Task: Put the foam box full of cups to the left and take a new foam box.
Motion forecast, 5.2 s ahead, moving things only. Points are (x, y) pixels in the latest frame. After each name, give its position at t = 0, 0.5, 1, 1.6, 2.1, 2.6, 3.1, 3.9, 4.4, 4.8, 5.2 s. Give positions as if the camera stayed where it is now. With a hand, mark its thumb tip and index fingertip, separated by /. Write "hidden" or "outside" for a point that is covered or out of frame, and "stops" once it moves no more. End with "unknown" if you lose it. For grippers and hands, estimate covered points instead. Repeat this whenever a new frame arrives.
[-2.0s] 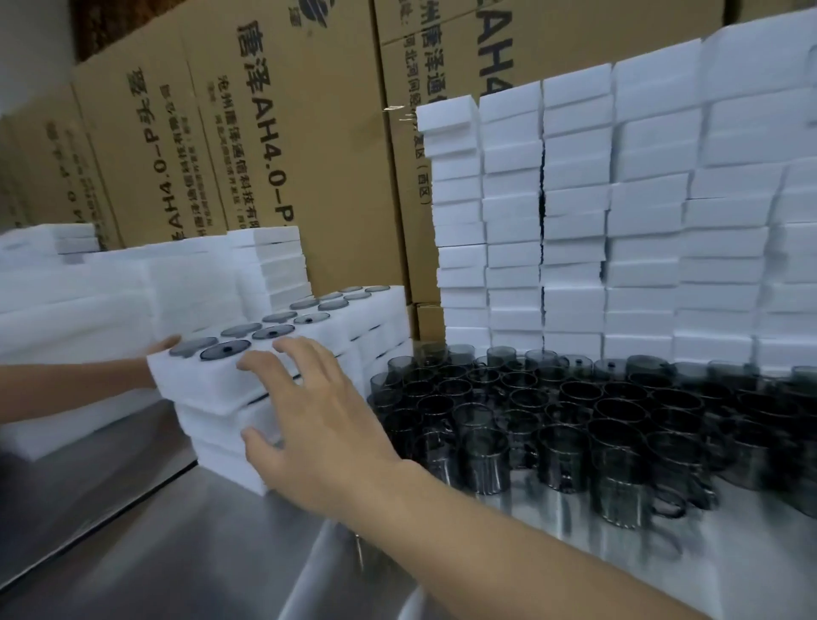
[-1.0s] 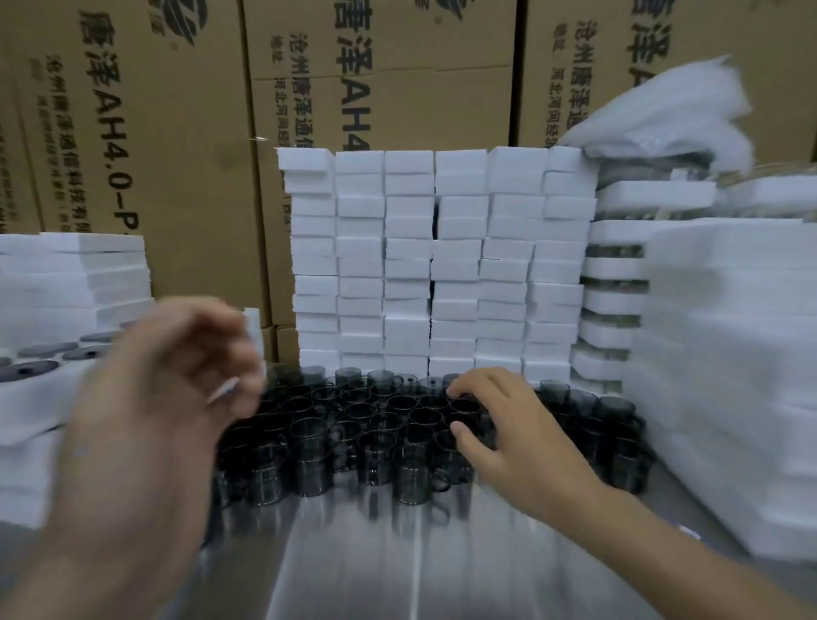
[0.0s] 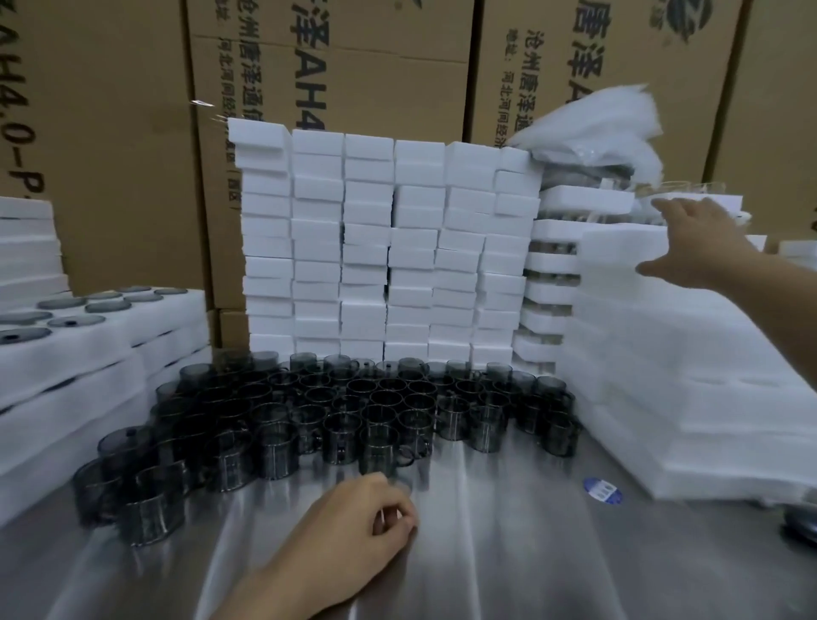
white foam box with six holes: (670, 265) (658, 252) (687, 206) (461, 575) (429, 547) (413, 538) (407, 521) (408, 529) (408, 536) (400, 556) (400, 556)
smoky glass cup with handle: (341, 438) (341, 438) (341, 438) (341, 438) (341, 438) (341, 438) (341, 438) (341, 438) (336, 427) (393, 376) (467, 431)
left hand: (416, 516)/(420, 517) (419, 518)/(424, 508) (417, 509)/(423, 503) (291, 411)/(309, 412) (335, 427)/(349, 436) (330, 422)/(344, 431) (346, 440)/(350, 429) (339, 455)/(359, 447) (345, 440)/(355, 418) (391, 446)/(412, 405) (434, 505)/(457, 461)
right hand: (635, 272)/(661, 203) (623, 283)/(639, 215) (593, 241)/(617, 197) outside (456, 432)/(447, 446) (474, 476)/(478, 488) (463, 441)/(467, 475) (465, 438)/(472, 475) (464, 440)/(461, 473) (466, 436)/(471, 400) (450, 451)/(465, 388)

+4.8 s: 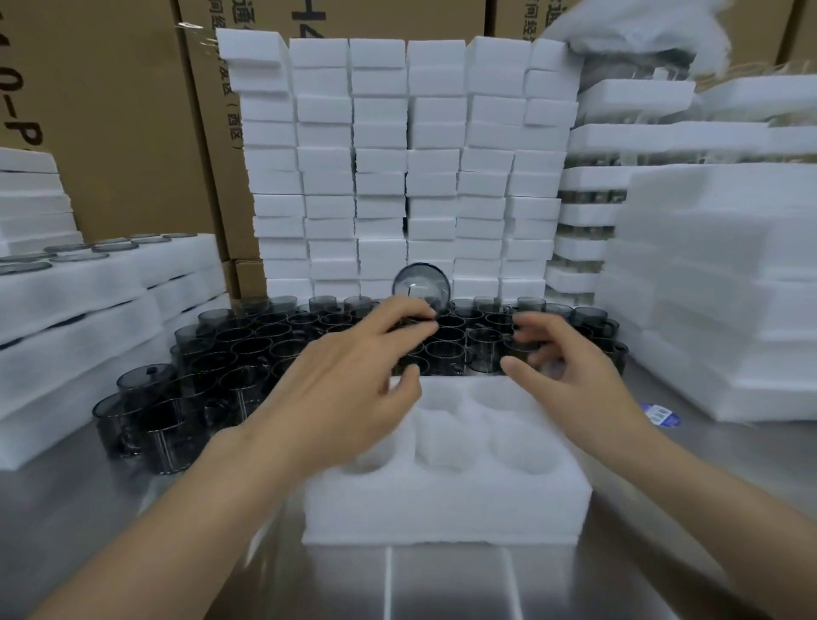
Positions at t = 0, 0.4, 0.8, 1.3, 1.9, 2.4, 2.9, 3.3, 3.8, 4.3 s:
smoky glass cup with handle: (421, 290) (511, 346) (517, 333) (489, 325) (484, 325) (479, 322) (474, 313) (467, 323) (482, 336) (516, 351)
left hand: (423, 365)/(445, 323) (477, 421)/(500, 377) (466, 356)/(455, 332) (458, 330)/(432, 290) (449, 342)/(445, 321) (447, 310)/(477, 306) (436, 296)/(461, 286) (449, 313)/(456, 283) (442, 327)/(445, 320) (426, 396)/(422, 354)
right hand: (505, 358)/(510, 319) (490, 371)/(505, 300) (471, 363)/(494, 291) (481, 365)/(510, 266) (467, 356)/(505, 289) (510, 299)/(429, 347) (510, 302)/(428, 348) (511, 300)/(442, 353) (493, 348)/(455, 319) (530, 342)/(514, 290)

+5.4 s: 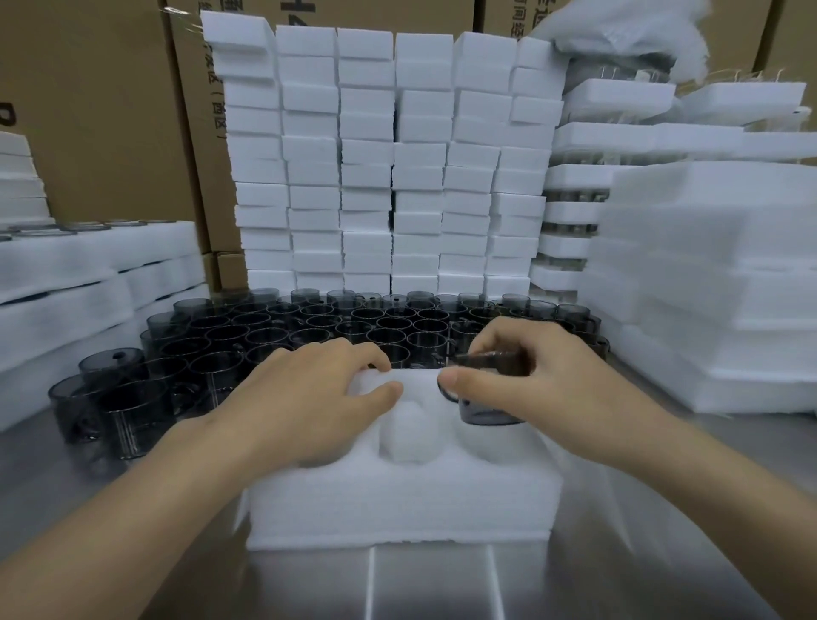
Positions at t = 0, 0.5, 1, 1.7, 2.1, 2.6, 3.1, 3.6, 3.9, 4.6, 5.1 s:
smoky glass cup with handle: (492, 387) (485, 408) (492, 419) (466, 444) (482, 437) stops
smoky glass cup with handle: hidden hidden hidden hidden (259, 361) (265, 371) (433, 303) (418, 274) (416, 275) (399, 320) (429, 292)
left hand: (402, 375)/(394, 363) (399, 375)/(393, 365) (401, 370)/(394, 368) (399, 372)/(394, 365) (394, 376)/(396, 369) (279, 359)/(281, 364) (436, 344)/(429, 312) (448, 317)/(407, 221) (459, 326)/(409, 235) (398, 267)/(415, 331) (419, 267)/(448, 287)
right hand: (444, 374)/(478, 374) (437, 423)/(489, 393) (448, 386)/(451, 358) (394, 474)/(388, 355) (402, 495)/(389, 374) (407, 492)/(390, 369) (442, 355)/(430, 312) (437, 355)/(416, 346) (440, 358)/(450, 304) (440, 351)/(437, 307) (438, 347)/(485, 291)

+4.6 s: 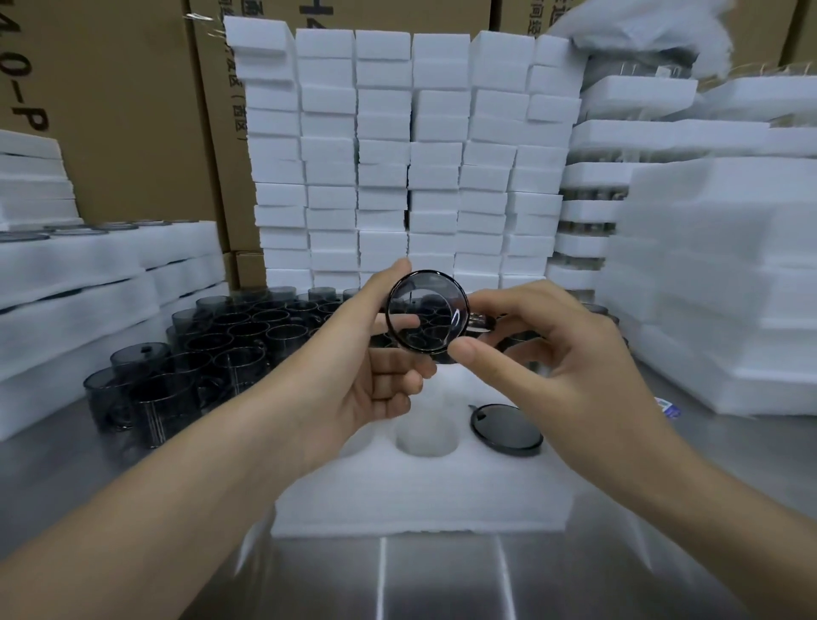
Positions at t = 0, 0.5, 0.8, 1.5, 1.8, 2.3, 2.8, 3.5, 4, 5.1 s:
smoky glass cup with handle: (428, 312) (459, 285) (496, 257) (485, 257) (473, 276) (463, 280) (417, 332) (417, 356) (438, 360) (423, 413)
left hand: (420, 264)/(434, 328) (442, 263)/(469, 283) (444, 267)/(471, 277) (399, 238)/(457, 254) (436, 259)/(474, 267) (443, 276)/(474, 277) (434, 324)/(420, 314) (446, 342)/(445, 323) (468, 403)/(415, 348) (400, 351)/(399, 364)
right hand: (461, 345)/(459, 303) (459, 342)/(506, 287) (521, 291)/(523, 270) (520, 259)/(452, 284) (511, 270)/(431, 328) (507, 277)/(425, 336) (565, 291)/(533, 331) (493, 338)/(485, 350) (438, 384)/(426, 341) (443, 406)/(410, 363)

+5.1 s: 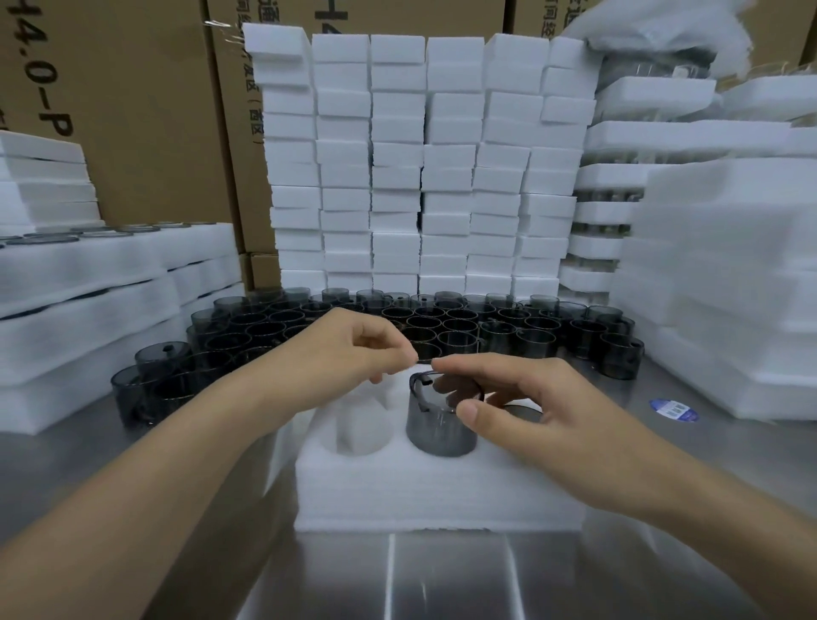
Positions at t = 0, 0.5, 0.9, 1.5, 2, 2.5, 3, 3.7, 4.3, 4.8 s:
smoky glass cup with handle: (443, 413) (443, 419) (438, 429) stops
smoky glass cup with handle: (425, 353) (425, 353) (425, 353) (421, 353) (439, 297) (514, 275) (485, 250) (464, 297) (489, 257) (507, 266)
left hand: (417, 351)/(416, 365) (429, 378)/(395, 399) (431, 393)/(421, 377) (424, 376)/(423, 386) (461, 328)/(462, 316) (499, 333)/(517, 311) (480, 297)/(439, 204) (438, 255)/(457, 304) (482, 280)/(464, 249) (518, 333)/(482, 231)
right hand: (463, 406)/(429, 364) (446, 439)/(420, 379) (449, 451)/(419, 400) (438, 436)/(419, 402) (488, 352)/(490, 317) (507, 332)/(548, 251) (496, 337)/(545, 235) (484, 343)/(513, 249) (506, 312)/(489, 268) (540, 297)/(475, 280)

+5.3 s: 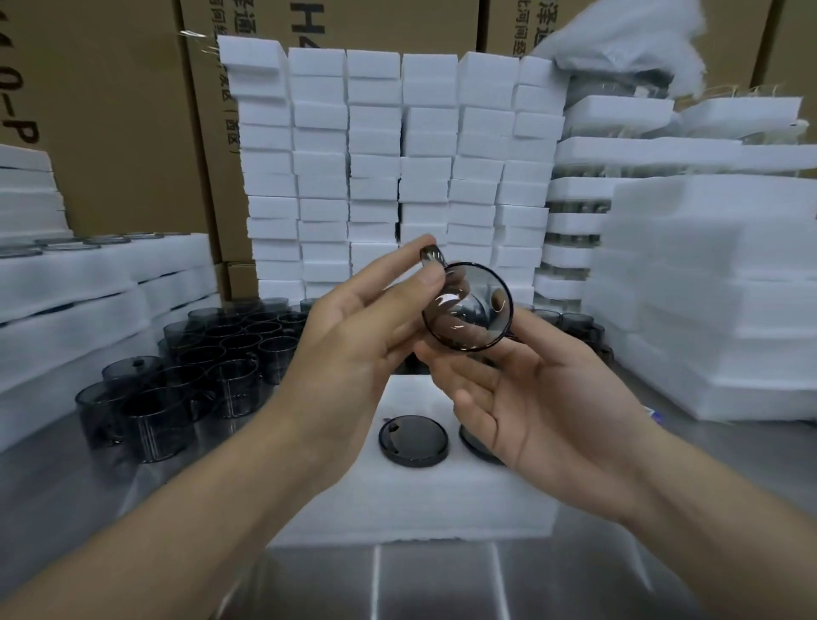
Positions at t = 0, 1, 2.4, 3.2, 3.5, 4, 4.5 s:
smoky glass cup with handle: (467, 306) (451, 308) (435, 314) (386, 370) (310, 388) (325, 421) (327, 432)
left hand: (439, 274)/(440, 244) (392, 285)/(434, 297) (423, 274)/(446, 287) (422, 351)/(405, 334) (341, 379)/(343, 372) (392, 386)/(312, 377) (392, 407)/(298, 382)
right hand: (490, 290)/(427, 321) (469, 313)/(421, 326) (471, 315)/(417, 339) (506, 329)/(490, 346) (501, 339)/(486, 358) (493, 346)/(480, 366) (488, 352)/(475, 370)

